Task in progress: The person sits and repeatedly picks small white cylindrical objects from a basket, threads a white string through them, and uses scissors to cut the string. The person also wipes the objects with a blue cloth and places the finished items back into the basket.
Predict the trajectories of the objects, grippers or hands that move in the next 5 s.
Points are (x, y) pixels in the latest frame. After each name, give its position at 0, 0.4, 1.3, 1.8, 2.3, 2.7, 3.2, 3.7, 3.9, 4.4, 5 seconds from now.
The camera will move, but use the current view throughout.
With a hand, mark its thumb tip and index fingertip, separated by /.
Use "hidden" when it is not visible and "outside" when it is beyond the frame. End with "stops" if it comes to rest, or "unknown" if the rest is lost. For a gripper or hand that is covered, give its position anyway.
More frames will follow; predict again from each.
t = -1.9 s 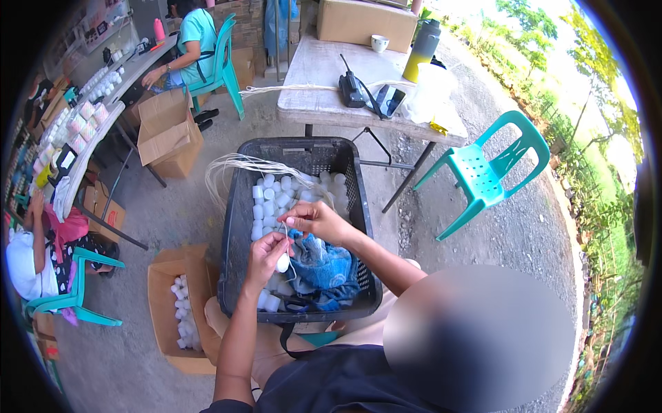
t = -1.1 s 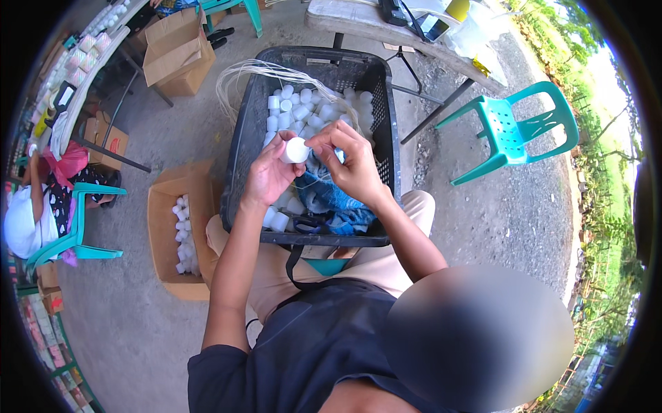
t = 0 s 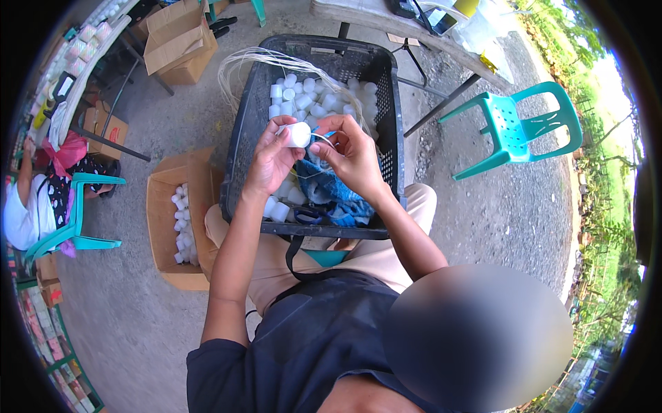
small white cylinder: (296, 135) (294, 135) (311, 156) (313, 156) (308, 160) (305, 162) (310, 162) hidden hidden hidden (322, 169)
white string: (323, 138) (315, 145) (318, 187) (327, 135) (322, 142) (320, 142) (320, 145) (315, 147) (311, 146) (315, 143) (325, 144)
left hand: (286, 130)/(292, 121) (290, 133)/(288, 118) (316, 162)/(321, 141) (315, 142)/(319, 140) (315, 140)/(317, 142) (315, 142)/(315, 139) (319, 145)/(316, 143) (313, 146)/(310, 145) (312, 146)/(308, 144) (315, 143)/(309, 143) (323, 135)/(323, 140)
right hand: (316, 145)/(322, 135) (316, 147)/(321, 143) (329, 142)/(318, 133) (329, 127)/(338, 127) (329, 147)/(326, 143) (327, 145)/(329, 143) (327, 144)/(330, 141) (316, 147)/(317, 149) (315, 149)/(317, 149) (320, 142)/(321, 143) (332, 152)/(335, 150)

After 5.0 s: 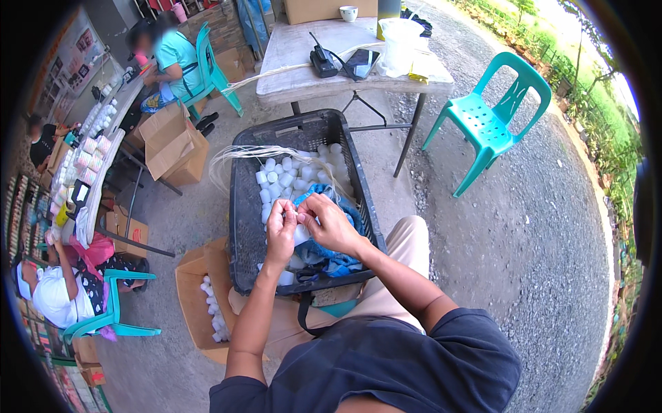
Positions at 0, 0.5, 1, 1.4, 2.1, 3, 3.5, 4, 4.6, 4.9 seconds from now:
small white cylinder: (300, 234) (268, 194) (206, 222) (221, 225) (246, 222) (285, 238) (290, 239) (230, 205) (176, 255) hidden
white string: (296, 214) (282, 208) (245, 226) (245, 247) hidden (290, 259) (274, 236) (257, 212) (270, 226) (276, 231)
blue-handled scissors: (309, 274) (309, 274) (309, 274) (309, 274) (311, 265) (324, 198) (334, 196) (298, 249) (308, 263) (316, 269)
left hand: (292, 207)/(294, 210) (244, 183)/(261, 172) (204, 224)/(206, 205) (226, 230)/(224, 212) (255, 227)/(247, 211) (283, 240)/(292, 230) (286, 239)/(295, 229) (229, 215)/(235, 190) (183, 258)/(180, 253) (221, 319)/(218, 319)
right hand: (302, 218)/(306, 215) (284, 202)/(287, 202) (274, 216)/(274, 214) (314, 271)/(314, 263) (315, 270)/(311, 262) (315, 221)/(309, 179) (318, 229)/(309, 192) (308, 257)/(288, 253) (302, 271)/(307, 252) (294, 240)/(286, 238)

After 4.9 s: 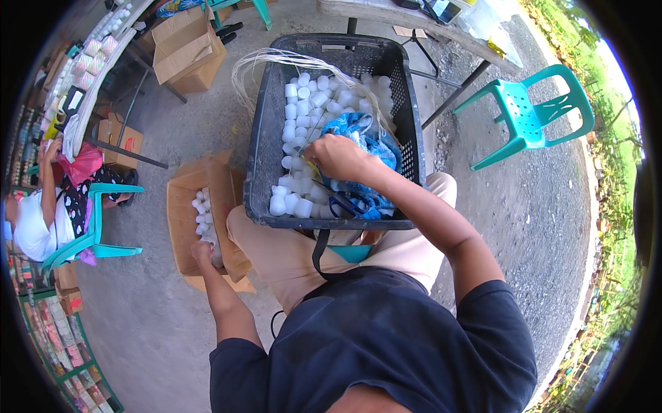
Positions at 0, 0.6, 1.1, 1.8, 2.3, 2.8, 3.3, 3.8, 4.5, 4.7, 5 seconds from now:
small white cylinder: hidden hidden (362, 107) (342, 119) (330, 96) (359, 127) (336, 104) (364, 111) (265, 132) (285, 127) (304, 117)
white string: (305, 151) (308, 111) hidden hidden hidden hidden hidden hidden (304, 153) (321, 118) (352, 127)
blue cloth: (362, 160) (362, 166) (403, 144) (384, 156) (384, 138) (386, 164) (386, 159) (376, 152) (367, 159) stops
left hand: (211, 239)/(207, 239) (299, 110)/(298, 107) (366, 113)/(361, 101) (339, 111)/(349, 111) (328, 103)/(331, 98) (368, 139)/(362, 107) (353, 116)/(343, 93) (367, 121)/(364, 94) (268, 133)/(264, 113) (283, 129)/(279, 110) (301, 124)/(307, 105)
right hand: (325, 165)/(315, 161) (343, 148)/(345, 136) (430, 140)/(418, 127) (350, 113)/(348, 107) (388, 107)/(359, 87) (381, 105)/(369, 108) (370, 108)/(353, 93) (371, 81)/(377, 80) (312, 161)/(315, 161) (329, 115)/(330, 104) (354, 99)/(347, 93)

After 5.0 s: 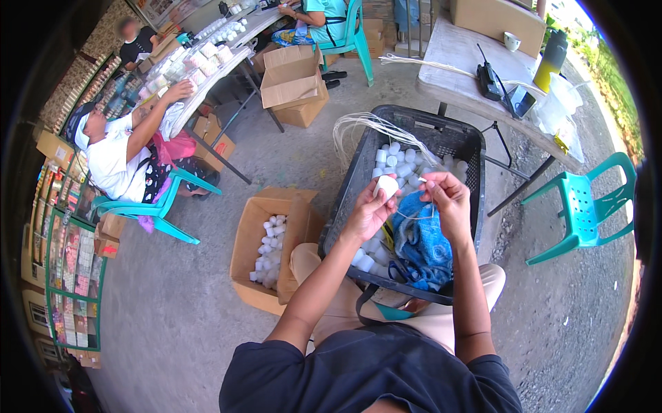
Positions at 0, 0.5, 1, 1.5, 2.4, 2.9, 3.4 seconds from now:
small white cylinder: (386, 188) (395, 198) (393, 199) (390, 196) (393, 197) (398, 208) (395, 222)
white string: (422, 205) (420, 201) (415, 207) (408, 200) (403, 221) (413, 184) (407, 207)
left hand: (383, 193)/(391, 178) (386, 198)/(391, 185) (392, 202)/(391, 186) (386, 194)/(389, 182) (398, 203)/(392, 184) (404, 211)/(401, 197) (403, 200)/(405, 203)
right hand: (428, 183)/(424, 176) (414, 202)/(416, 198) (414, 207)/(416, 203) (411, 204)/(417, 203) (410, 205)/(413, 199) (421, 184)/(427, 185) (417, 210)/(416, 208)

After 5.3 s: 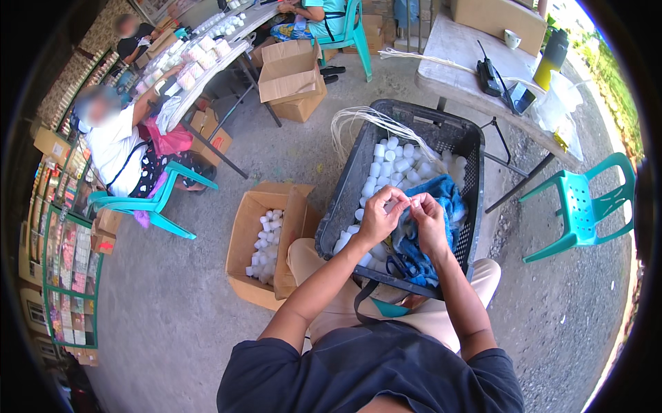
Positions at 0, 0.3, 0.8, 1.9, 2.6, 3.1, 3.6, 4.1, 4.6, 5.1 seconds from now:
small white cylinder: (393, 212) (399, 221) (400, 221) (381, 166) (361, 189) (385, 221) (390, 222) (393, 218) (353, 169) (343, 176)
white string: (410, 202) (407, 204) (414, 205) (400, 184) (371, 216) hidden hidden hidden (374, 190) (383, 232)
blue-handled scissors: (396, 265) (396, 265) (396, 265) (396, 265) (412, 252) (470, 191) (473, 203) (479, 207) (407, 248) (399, 239)
left hand: (408, 201)/(403, 200) (406, 200)/(404, 202) (413, 205)/(409, 205) (372, 160)/(385, 155) (366, 195)/(366, 181) (386, 220)/(393, 219) (389, 223)/(394, 219) (394, 227)/(397, 214) (341, 168)/(363, 157) (327, 176)/(351, 167)
right hand: (411, 201)/(410, 203) (411, 201)/(413, 206) (412, 202)/(412, 210) (406, 194)/(412, 193) (408, 254)/(400, 241) (446, 200)/(467, 165) (447, 214)/(467, 179) (451, 215)/(472, 188) (406, 253)/(389, 249) (391, 236)/(384, 237)

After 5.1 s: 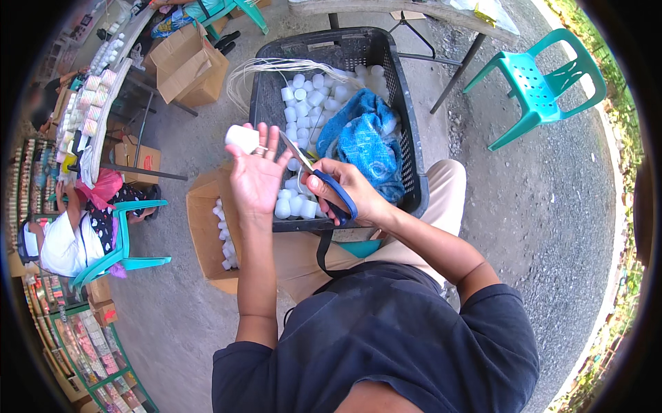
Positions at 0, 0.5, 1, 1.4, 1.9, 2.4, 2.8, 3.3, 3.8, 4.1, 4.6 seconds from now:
small white cylinder: hidden hidden hidden hidden hidden (321, 104) (349, 105) (323, 105) (295, 105) (268, 107) (281, 109)
blue-handled scissors: (319, 180) (345, 205) stops
blue cloth: (363, 142) (363, 142) (364, 121) (366, 133) (357, 139) (355, 134) (364, 140) (353, 156) (344, 142) (363, 151) (363, 151)
left hand: (224, 149)/(247, 127) (220, 244)/(218, 243) (307, 101)/(307, 94) (328, 112)/(324, 103) (323, 115)/(335, 122) (314, 108)/(326, 103) (343, 135)/(334, 109) (339, 130)/(336, 99) (300, 107)/(297, 93) (250, 107)/(263, 100) (260, 108)/(280, 100)
right hand: (307, 182)/(307, 183) (334, 140)/(349, 142) (383, 75)/(376, 76) (365, 116)/(359, 108) (343, 121)/(338, 109) (341, 114)/(336, 95) (355, 108)/(348, 107) (330, 127)/(333, 118) (311, 108)/(313, 89) (337, 134)/(319, 130) (307, 166)/(306, 162)

